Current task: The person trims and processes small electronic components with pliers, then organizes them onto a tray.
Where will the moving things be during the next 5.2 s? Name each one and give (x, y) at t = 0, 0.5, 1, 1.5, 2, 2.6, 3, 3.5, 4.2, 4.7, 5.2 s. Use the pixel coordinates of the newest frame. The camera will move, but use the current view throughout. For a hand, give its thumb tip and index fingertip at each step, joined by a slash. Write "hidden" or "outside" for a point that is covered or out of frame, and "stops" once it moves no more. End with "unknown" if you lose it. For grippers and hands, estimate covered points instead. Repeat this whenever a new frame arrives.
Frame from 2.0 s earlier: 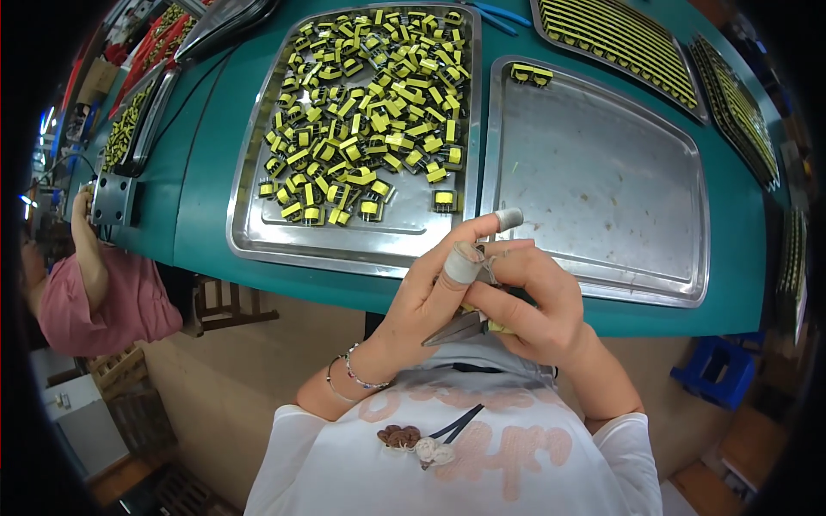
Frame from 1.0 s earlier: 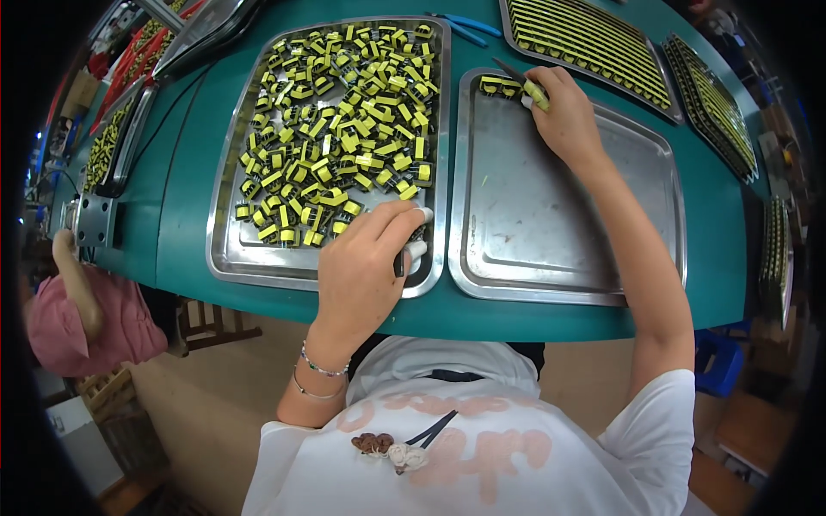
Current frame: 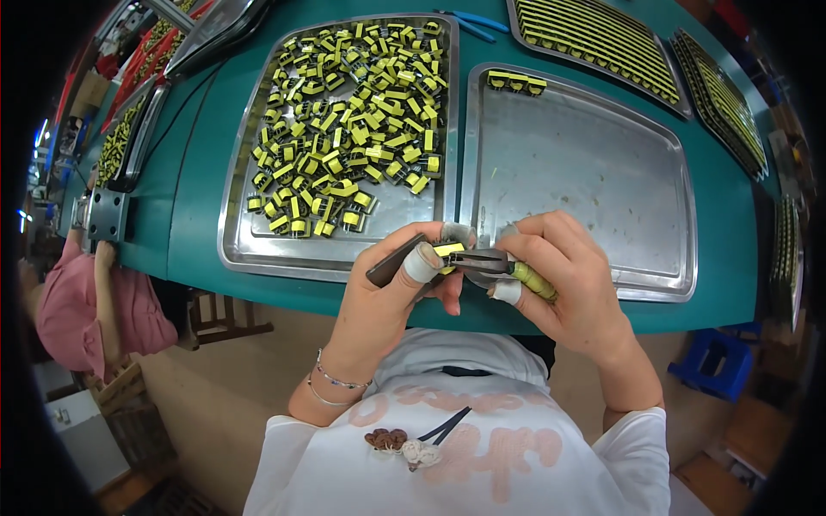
pliers with yellow-green handles: (508, 268) (514, 264) (506, 279) (509, 275) (505, 277) (508, 278) (509, 273) (521, 266) (505, 261) (508, 274) (483, 272)
dark flat metal plate: (396, 261) (398, 262) (393, 269) (395, 277) (400, 284) (402, 283) (399, 279) (401, 277) (390, 281) (396, 277) (396, 292)
small yellow and black transformer: (448, 253) (452, 255) (444, 255) (444, 254) (448, 260) (449, 261) (446, 259) (444, 252) (449, 265) (442, 261) (444, 279)
left hand: (432, 245)/(458, 240) (446, 263)/(457, 239) (456, 273)/(442, 240) (458, 278)/(431, 230) (468, 284)/(438, 245) (470, 281)/(442, 248) (462, 279)/(442, 242) (450, 270)/(440, 231) (420, 256)/(460, 228) (464, 291)/(437, 231) (467, 296)/(402, 224)
right hand: (509, 284)/(510, 250) (511, 284)/(515, 257) (503, 294)/(506, 263) (499, 295)/(509, 265) (503, 290)/(507, 263) (505, 290)/(509, 263) (503, 289)/(510, 262) (503, 285)/(513, 257) (486, 285)/(474, 255) (487, 294)/(494, 262) (492, 290)/(480, 257)

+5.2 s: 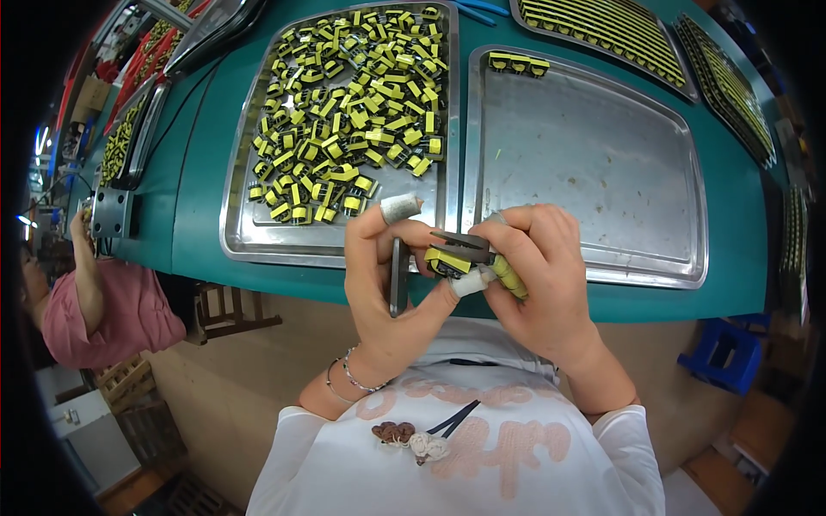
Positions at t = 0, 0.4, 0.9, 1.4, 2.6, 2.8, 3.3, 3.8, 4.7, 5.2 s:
pliers with yellow-green handles: (488, 255) (482, 253) (485, 251) (512, 257) (514, 259) (529, 249) (507, 231) (508, 228) (519, 265) (521, 264)
dark flat metal plate: (398, 276) (404, 279) (406, 278) (403, 265) (408, 267) (400, 258) (405, 266) (413, 261) (415, 288) (421, 294)
small yellow and black transformer: (448, 262) (450, 260) (451, 260) (443, 237) (444, 241) (450, 243) (467, 251) (470, 246) (451, 251) (451, 256)
left hand: (472, 280)/(402, 205) (480, 277)/(407, 208) (458, 272)/(409, 212) (462, 259)/(441, 206) (458, 259)/(448, 210) (438, 252)/(452, 200) (448, 238)/(456, 202) (454, 249)/(458, 205) (455, 269)/(449, 228) (458, 270)/(450, 234)
right hand: (498, 274)/(485, 239) (497, 259)/(491, 238) (490, 258)/(488, 234) (495, 277)/(516, 242) (512, 274)/(516, 244) (499, 275)/(507, 242) (485, 264)/(458, 230) (485, 260)/(459, 225) (546, 273)/(528, 239) (545, 275)/(551, 252)

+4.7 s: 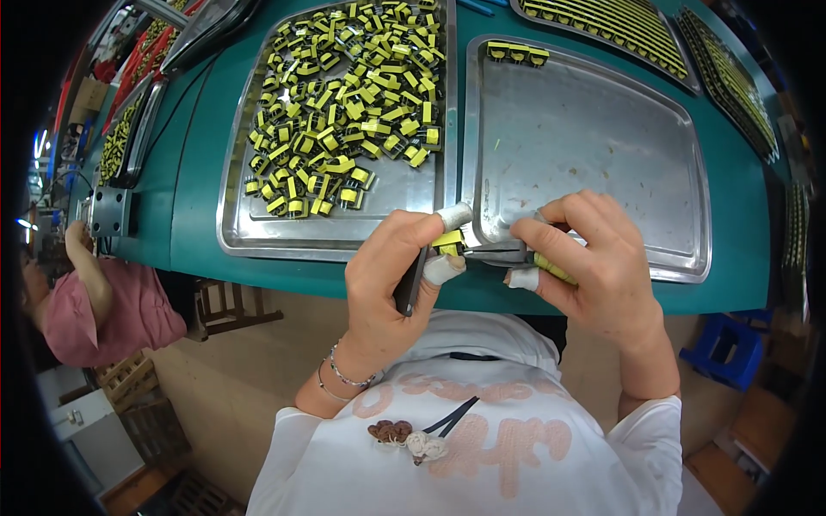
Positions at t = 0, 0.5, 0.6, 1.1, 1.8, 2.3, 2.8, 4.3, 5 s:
pliers with yellow-green handles: (519, 257) (520, 256) (520, 257) (523, 264) (530, 268) (532, 268) (528, 262) (529, 283) (534, 295)
dark flat metal plate: (412, 281) (418, 287) (419, 287) (426, 299) (427, 301) (428, 302) (406, 285) (426, 296) (424, 308)
small yellow and black transformer: (448, 243) (449, 249) (449, 249) (455, 263) (461, 270) (463, 271) (447, 256) (468, 274) (472, 289)
left hand: (452, 262)/(445, 219) (456, 262)/(447, 225) (452, 262)/(443, 225) (452, 268)/(448, 237) (465, 280)/(461, 246) (470, 282)/(463, 249) (462, 271)/(442, 237) (491, 302)/(473, 243) (494, 313)/(476, 264)
right hand: (547, 265)/(527, 231) (545, 267)/(551, 244) (547, 269)/(550, 247) (546, 274)/(548, 246) (543, 282)/(560, 243) (540, 276)/(562, 239) (525, 280)/(546, 250) (534, 295)/(544, 275) (515, 306)/(546, 284)

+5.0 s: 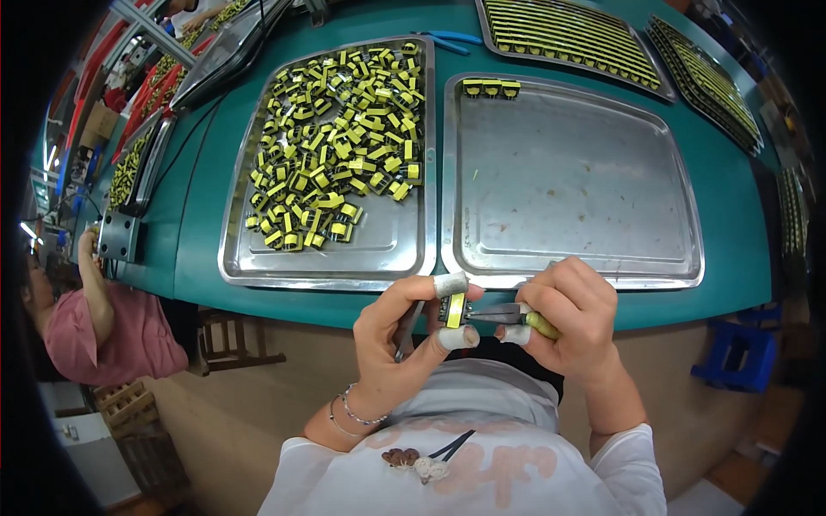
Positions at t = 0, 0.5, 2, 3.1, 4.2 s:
pliers with yellow-green handles: (519, 315) (534, 301) (514, 323) (470, 367) (530, 86)
dark flat metal plate: (408, 329) (423, 306) (432, 299) hidden hidden
small yellow and black transformer: (453, 310) (479, 297) (456, 301) hidden (530, 96)
left hand: (477, 332)/(456, 285) (471, 308)/(453, 241) (341, 336)/(438, 185) (437, 283)/(474, 233) (343, 249)/(359, 232)
right hand: (501, 327)/(530, 303) (499, 323)/(500, 271) (475, 330)/(470, 287) (466, 339)/(442, 315) (535, 96)/(532, 78)

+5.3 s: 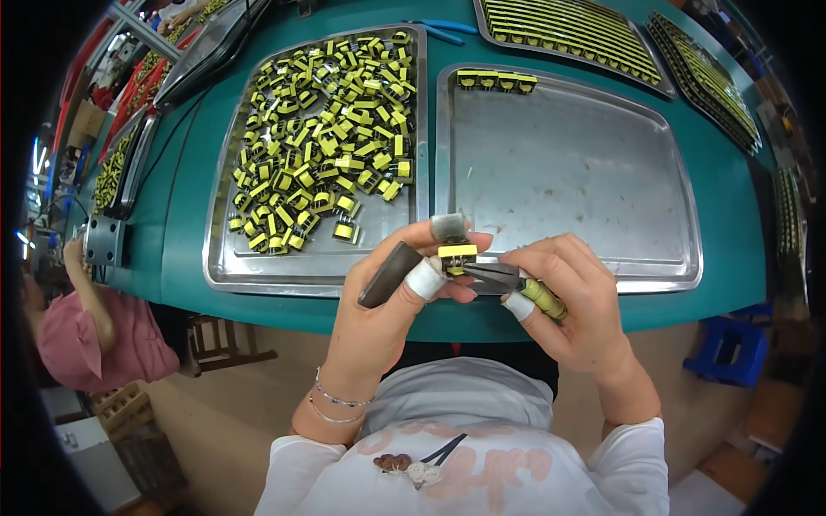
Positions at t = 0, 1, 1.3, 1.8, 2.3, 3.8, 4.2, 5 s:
pliers with yellow-green handles: (516, 281) (515, 298) (523, 289) (511, 297) (516, 295) (508, 283) (516, 279) (487, 333)
dark flat metal plate: (388, 275) (401, 295) (391, 288) (395, 303) (396, 305) (413, 306) (400, 301) (423, 319)
small yellow and black transformer: (457, 257) (461, 287) (452, 272) (448, 278) (449, 279) (471, 295) (479, 294) (446, 312)
left hand: (443, 266)/(454, 219) (449, 293)/(457, 260) (450, 285)/(446, 240) (459, 303)/(431, 261) (457, 303)/(429, 263) (459, 294)/(450, 259) (357, 266)/(408, 236) (316, 375)/(404, 188)
right hand: (517, 302)/(512, 265) (528, 301)/(516, 276) (508, 309)/(519, 272) (508, 314)/(509, 280) (503, 312)/(513, 283) (475, 317)/(465, 281) (483, 313)/(480, 273) (471, 331)/(453, 299)

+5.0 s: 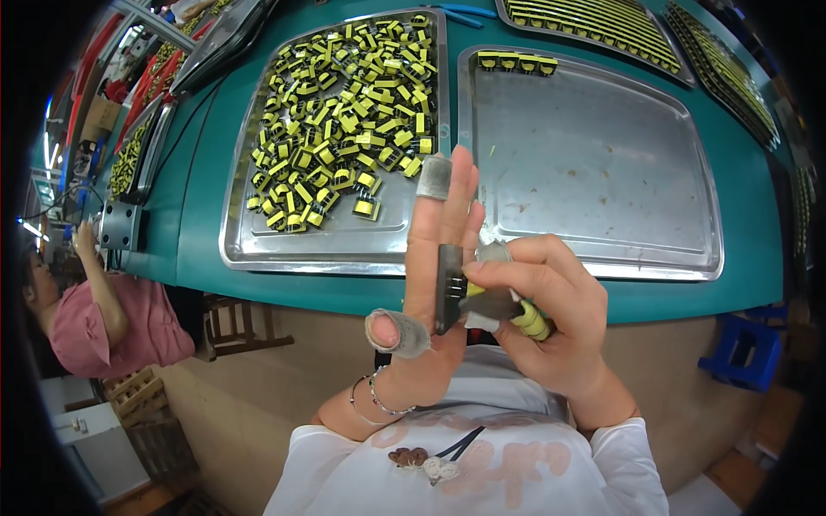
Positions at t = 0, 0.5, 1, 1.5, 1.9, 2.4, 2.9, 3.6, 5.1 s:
pliers with yellow-green handles: (511, 310) (512, 324) (601, 103) (558, 63) (626, 173) hidden hidden (575, 364) (535, 231)
dark flat metal plate: (448, 288) (463, 285) (345, 229) (351, 224) (350, 222) (351, 222) (344, 245) (356, 240) (420, 219)
small yellow and black transformer: (470, 286) (481, 299) (583, 104) (561, 76) stops
small yellow and black transformer: (365, 208) (365, 208) (360, 204) (366, 187) (360, 197) (361, 199) (354, 224) (367, 213) (473, 195)
left hand: (333, 338)/(429, 160) (365, 257)/(506, 189) (363, 207)/(351, 175) (361, 213)/(358, 187) (357, 214)/(351, 186) (354, 221)/(353, 191) (354, 232)/(351, 205) (356, 236)/(364, 201) (482, 214)/(466, 181)
right hand: (494, 309)/(478, 271) (515, 306)/(491, 273) (605, 128)/(598, 90) (564, 78)/(563, 60) (615, 206)/(612, 176) (522, 267)/(529, 250) (518, 266)/(520, 249) (577, 382)/(576, 362) (541, 248)/(541, 218)

